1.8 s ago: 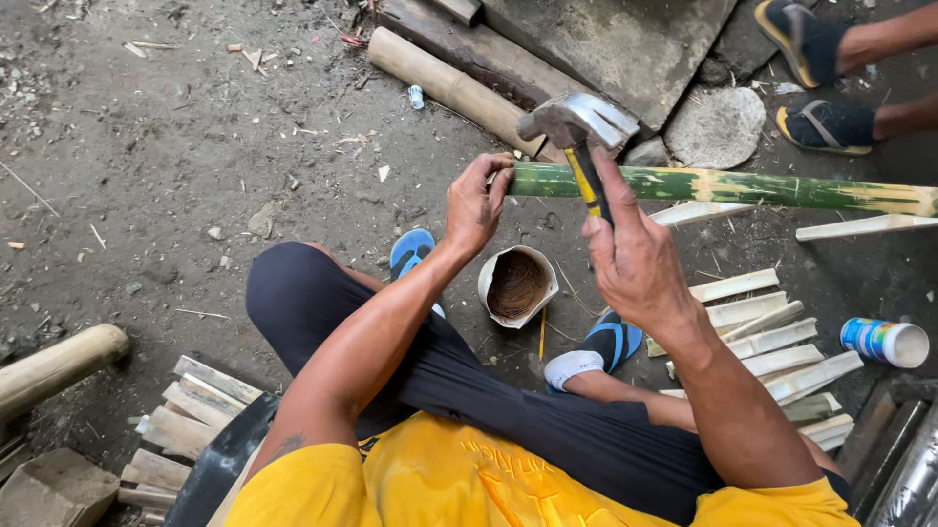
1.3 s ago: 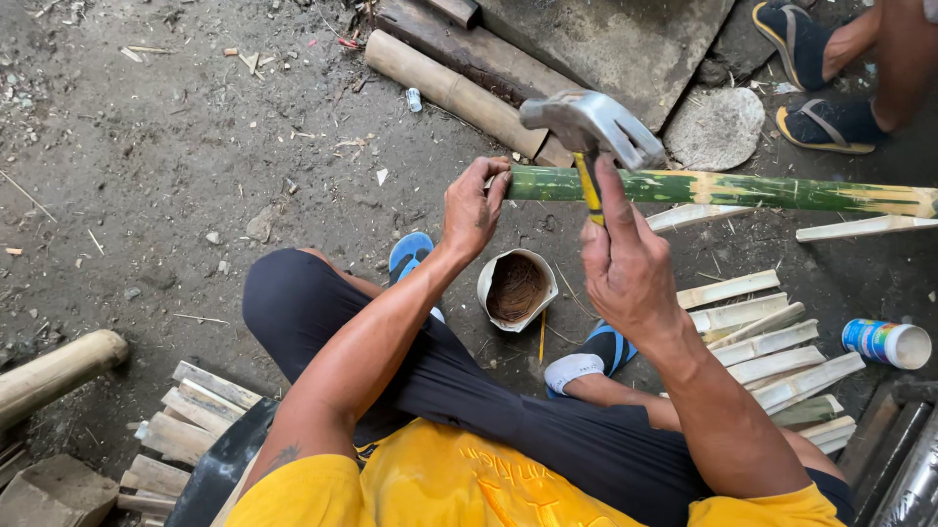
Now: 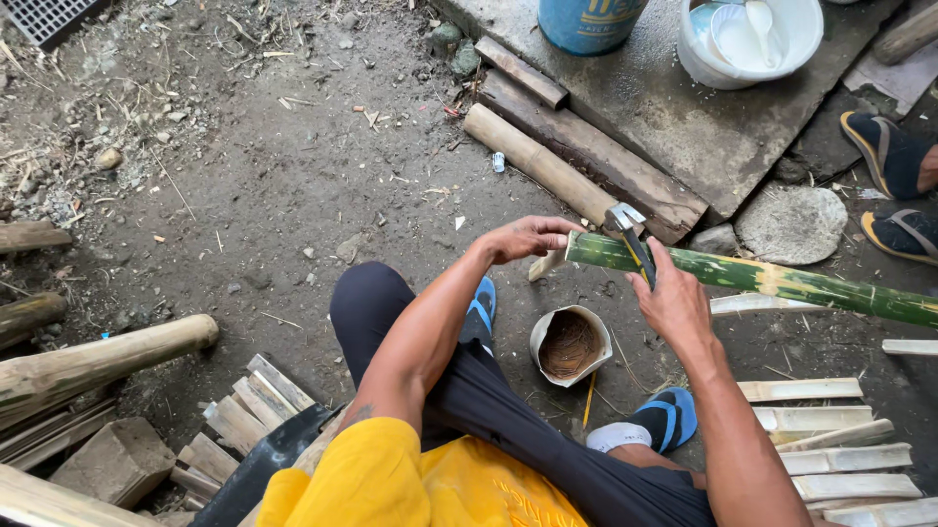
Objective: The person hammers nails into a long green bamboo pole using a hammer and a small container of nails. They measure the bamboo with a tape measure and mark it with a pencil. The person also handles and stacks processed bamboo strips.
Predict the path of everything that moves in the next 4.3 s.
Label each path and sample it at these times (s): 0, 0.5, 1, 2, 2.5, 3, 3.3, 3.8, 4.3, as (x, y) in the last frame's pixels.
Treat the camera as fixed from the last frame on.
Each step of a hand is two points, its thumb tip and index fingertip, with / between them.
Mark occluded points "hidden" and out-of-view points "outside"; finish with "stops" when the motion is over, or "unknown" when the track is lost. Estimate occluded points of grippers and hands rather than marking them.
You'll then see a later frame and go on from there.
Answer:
claw hammer with yellow and black handle: (638, 252) (633, 239) (635, 241) (619, 244) (613, 237) (636, 233) (604, 249) (613, 239) (631, 231)
left hand: (568, 242)/(585, 234) (563, 230)/(575, 218) (588, 250)/(578, 212) (597, 242)/(576, 219) (596, 239)/(576, 216) (594, 239)/(575, 216) (595, 238)/(574, 212) (600, 247)/(575, 203) (599, 249)/(580, 219)
right hand: (631, 276)/(654, 237) (627, 269)/(649, 228) (629, 266)/(646, 226) (623, 278)/(625, 220) (617, 269)/(620, 208) (638, 276)/(657, 223) (614, 275)/(626, 220) (616, 272)/(627, 216) (634, 271)/(649, 217)

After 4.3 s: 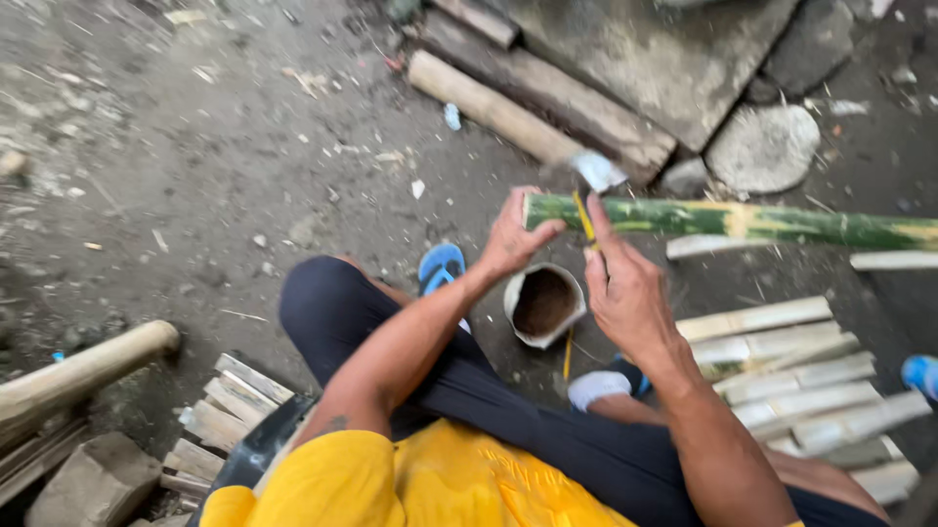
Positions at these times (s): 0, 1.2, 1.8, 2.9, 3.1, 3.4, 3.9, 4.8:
claw hammer with yellow and black handle: (586, 217) (660, 180) (663, 165) (664, 186) (667, 187) (667, 185) (664, 183) (660, 232)
green bamboo rail frame with crosspieces: (747, 221) (747, 226) (747, 226) (747, 226) (747, 226) (747, 226) (755, 226) (772, 219)
left hand: (560, 227)/(537, 196) (574, 345)/(583, 336) (549, 327)/(546, 324) (527, 189)/(531, 163) (484, 30)/outside outside (564, 218)/(567, 210) (557, 198)/(559, 195)
right hand: (595, 258)/(602, 200) (648, 183)/(659, 163) (647, 179)/(666, 158) (651, 198)/(661, 181) (651, 203)/(661, 186) (653, 202)/(665, 184) (653, 204)/(666, 183) (663, 266)/(686, 209)

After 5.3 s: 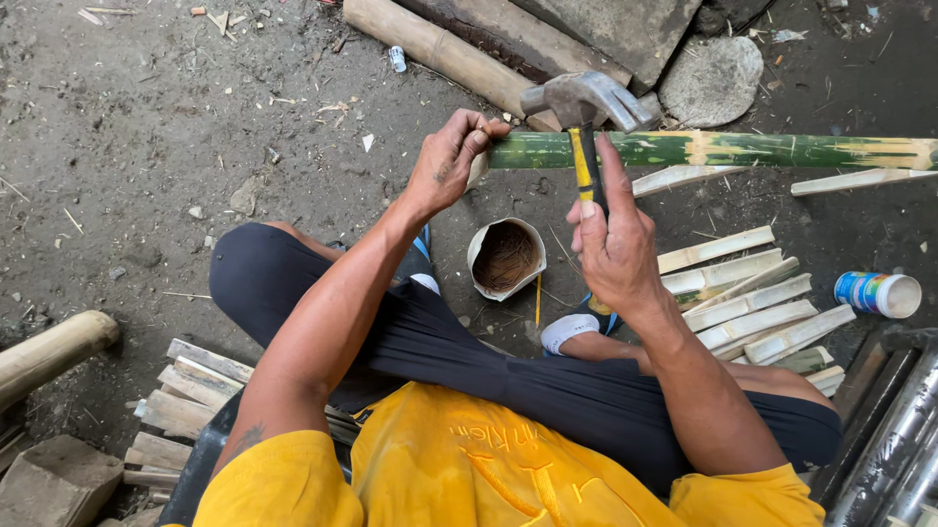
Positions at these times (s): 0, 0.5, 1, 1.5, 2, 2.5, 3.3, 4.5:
claw hammer with yellow and black handle: (585, 164) (577, 173) (585, 178) (544, 168) (549, 183) (580, 180) (552, 159) (632, 307)
green bamboo rail frame with crosspieces: (709, 148) (707, 144) (708, 145) (709, 145) (703, 157) (698, 156) (704, 146) (694, 185)
left hand: (484, 130)/(488, 129) (489, 135)/(492, 128) (489, 142)/(490, 134) (499, 155)/(494, 125) (499, 180)/(489, 120) (496, 181)/(479, 110) (497, 177)/(476, 102) (492, 196)/(498, 184)
right hand: (589, 205)/(605, 142) (584, 213)/(595, 155) (573, 214)/(584, 160) (552, 213)/(555, 149) (550, 205)/(568, 146) (580, 235)/(597, 196) (551, 201)/(563, 187) (689, 235)/(675, 259)

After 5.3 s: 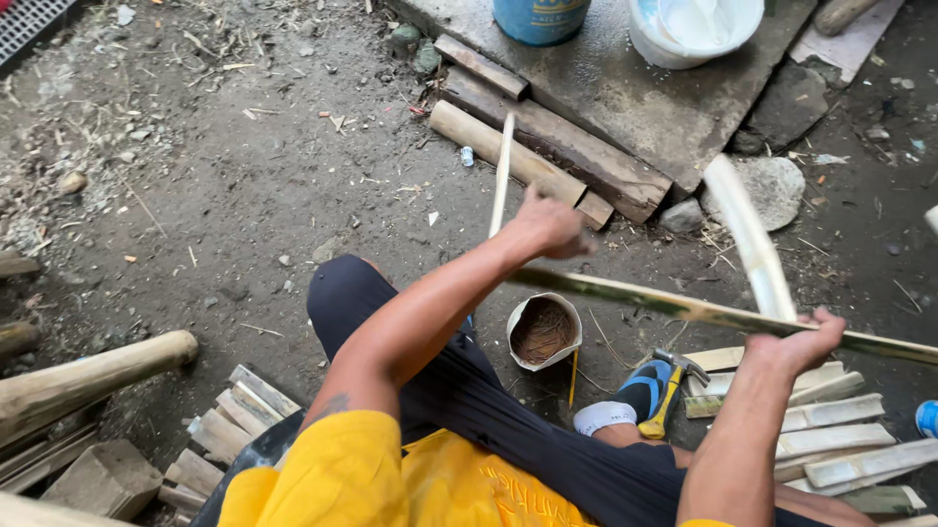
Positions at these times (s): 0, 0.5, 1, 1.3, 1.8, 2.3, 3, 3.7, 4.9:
green bamboo rail frame with crosspieces: (733, 318) (660, 272) (577, 228) (567, 237) (602, 251) (695, 304) (641, 506) stops
left hand: (595, 251)/(566, 236) (749, 116)/(711, 106) (546, 147)/(541, 139) (464, 191)/(459, 179) (461, 103)/(442, 100) (645, 261)/(647, 253) outside outside outside
right hand: (831, 311)/(821, 321) (670, 261)/(667, 256) (761, 295)/(794, 305) (703, 273)/(741, 251) (684, 235)/(685, 230) (721, 212)/(760, 202) outside outside outside

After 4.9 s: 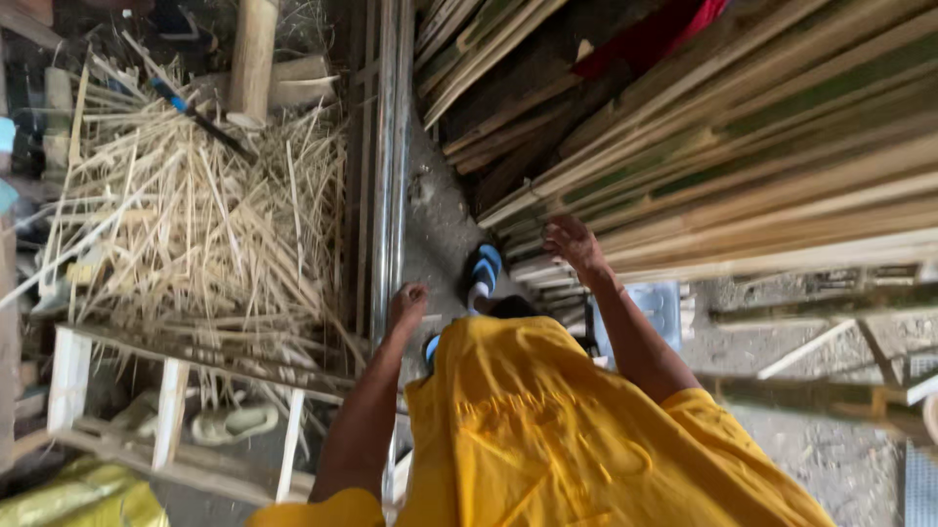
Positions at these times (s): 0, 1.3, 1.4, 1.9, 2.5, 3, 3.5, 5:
bundle of split bamboo strips: hidden (713, 260) (730, 268) (681, 321) outside hidden hidden outside
left hand: (423, 285)/(421, 279) (701, 227)/(689, 193) (713, 239)/(710, 216) (653, 319)/(665, 302) outside unknown
right hand: (546, 234)/(544, 226) (686, 286)/(710, 278) (692, 288)/(719, 282) (646, 328)/(655, 325) outside unknown

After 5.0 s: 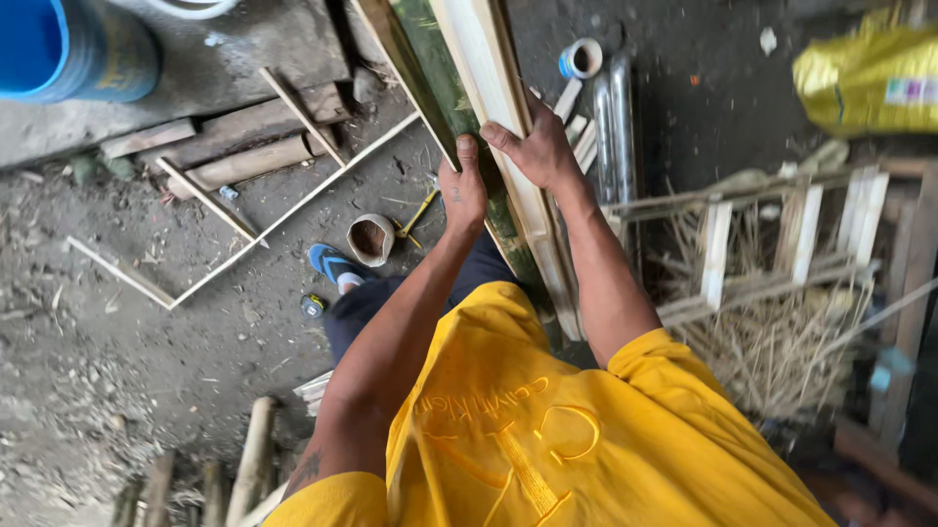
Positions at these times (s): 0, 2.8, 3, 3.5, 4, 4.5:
bundle of split bamboo strips: (484, 132) (460, 226) stops
long green bamboo strip: hidden (169, 334) (218, 327) (257, 329) (261, 313) (261, 313)
left hand: (466, 140)/(479, 141) (184, 291)/(186, 288) (230, 309)/(235, 305) (278, 313)/(279, 308) (277, 300)/(277, 297) (321, 362)/(297, 359)
right hand: (486, 128)/(498, 94) (374, 251)/(377, 239) (377, 267)/(379, 259) (361, 273)/(361, 266) (370, 274)/(372, 269) (407, 270)/(410, 269)

